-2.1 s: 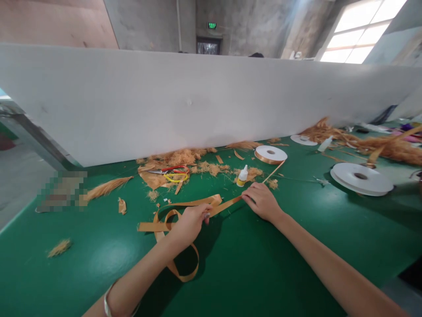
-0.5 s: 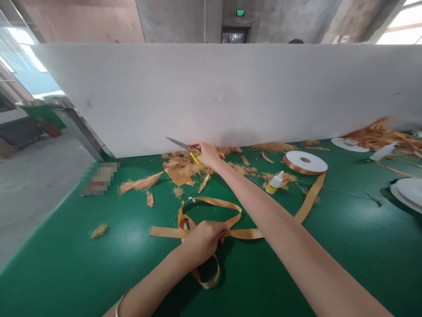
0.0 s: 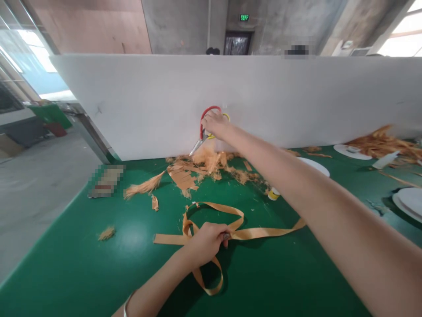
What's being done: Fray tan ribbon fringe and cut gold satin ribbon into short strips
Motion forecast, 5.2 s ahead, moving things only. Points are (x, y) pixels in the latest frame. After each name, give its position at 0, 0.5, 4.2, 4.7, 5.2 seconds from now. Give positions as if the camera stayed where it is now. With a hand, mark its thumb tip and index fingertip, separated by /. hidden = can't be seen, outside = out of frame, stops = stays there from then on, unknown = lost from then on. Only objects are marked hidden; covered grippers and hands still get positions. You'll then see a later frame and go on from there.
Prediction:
length of gold satin ribbon: (233, 233) (231, 226) (230, 224) (232, 241) (229, 252)
scissors with red and yellow handles: (206, 134) (226, 121) hidden (375, 195) (361, 181)
left hand: (224, 234)/(233, 243) (226, 227)/(229, 239) (230, 222)/(220, 235) (232, 240)/(221, 248) (227, 251)/(213, 259)
right hand: (208, 126)/(204, 126) (222, 129)/(228, 109) unknown

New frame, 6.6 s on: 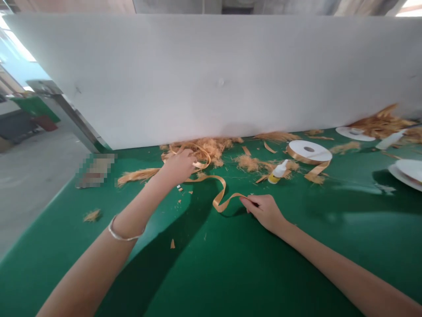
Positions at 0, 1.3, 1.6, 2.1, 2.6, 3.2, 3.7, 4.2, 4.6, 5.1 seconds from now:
length of gold satin ribbon: (215, 178) (207, 191) stops
left hand: (193, 165)/(196, 165) (221, 204)/(217, 217) (224, 207)/(218, 217) (222, 206)/(218, 219) (223, 210)/(219, 222) (222, 208)/(220, 218) (221, 210)/(221, 217) (220, 210)/(217, 216) (220, 208)/(217, 211) (216, 207)/(219, 211)
right hand: (241, 197)/(251, 214) (227, 200)/(232, 209) (225, 205)/(229, 210) (227, 206)/(228, 212) (226, 206)/(230, 208) (225, 206)/(230, 208) (226, 214)/(237, 205) (227, 213)/(237, 204) (225, 211)/(237, 203) (224, 210)/(238, 204)

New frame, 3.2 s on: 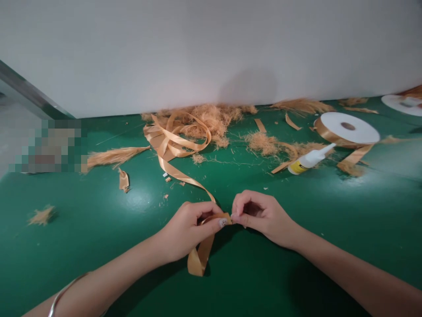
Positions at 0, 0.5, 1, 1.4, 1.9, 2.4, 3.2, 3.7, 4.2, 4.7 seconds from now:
left hand: (228, 219)/(223, 229) (226, 224)/(224, 228) (225, 225)/(219, 230) (225, 222)/(219, 222) (218, 215)/(221, 220) (213, 216)/(214, 222) (222, 210)/(226, 214) (220, 206)/(232, 236) (229, 215)/(225, 231) (230, 217)/(221, 232)
right hand: (232, 216)/(239, 217) (232, 224)/(250, 213) (233, 223)/(250, 212) (231, 221)/(250, 211) (230, 222)/(251, 212) (231, 214)/(242, 210) (250, 187)/(250, 198) (248, 197)/(242, 207) (227, 208)/(230, 220) (231, 214)/(234, 222)

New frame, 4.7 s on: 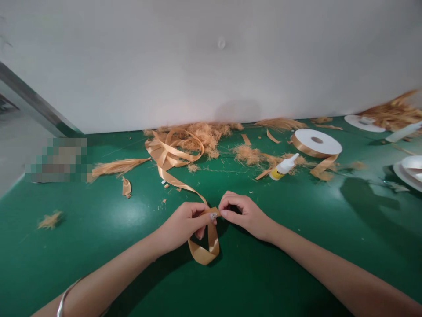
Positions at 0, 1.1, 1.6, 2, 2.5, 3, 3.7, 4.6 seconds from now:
length of gold satin ribbon: (196, 194) (196, 191) (193, 190) (193, 191) (192, 190) (186, 190) (192, 188) (200, 191)
left hand: (219, 213)/(212, 227) (222, 210)/(211, 224) (221, 208)/(210, 222) (221, 210)/(211, 224) (221, 207)/(211, 222) (209, 197)/(201, 213) (158, 138)/(155, 140) (175, 158)/(167, 151)
right hand: (220, 211)/(223, 218) (225, 209)/(229, 215) (223, 206)/(221, 208) (220, 211)/(221, 216) (233, 199)/(237, 203) (215, 237)/(198, 218) (211, 228)/(213, 234) (221, 215)/(215, 226)

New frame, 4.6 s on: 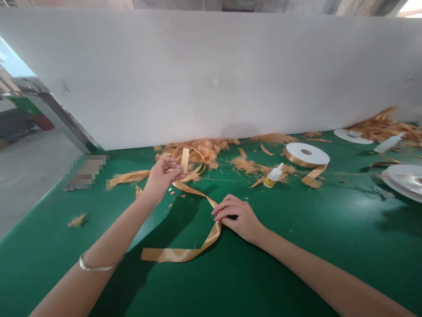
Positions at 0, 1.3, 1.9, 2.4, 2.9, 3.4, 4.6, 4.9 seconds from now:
length of gold satin ribbon: (201, 195) (193, 192) (194, 191) (194, 191) (206, 193) (199, 194) stops
left hand: (182, 167)/(176, 162) (220, 212)/(219, 217) (219, 213)/(218, 220) (219, 212)/(217, 219) (234, 216)/(231, 224) (219, 211)/(219, 217) stops
right hand: (219, 215)/(214, 224) (220, 208)/(223, 215) (220, 210)/(220, 215) (240, 202)/(238, 207) (320, 174)/(318, 177) (227, 217)/(223, 220) (219, 210)/(221, 215) (219, 210)/(220, 216)

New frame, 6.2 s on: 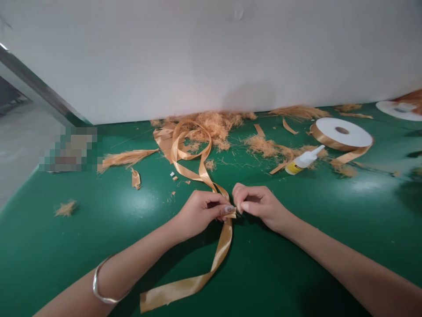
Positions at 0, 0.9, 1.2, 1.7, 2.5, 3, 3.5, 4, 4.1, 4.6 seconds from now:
right hand: (239, 204)/(243, 213) (235, 207)/(239, 214) (236, 207)/(239, 214) (246, 195)/(249, 201) (248, 196)/(243, 196) (237, 195)/(244, 208) (246, 194)/(256, 205) (269, 169)/(277, 186) (274, 170)/(288, 188) (268, 165)/(261, 137)

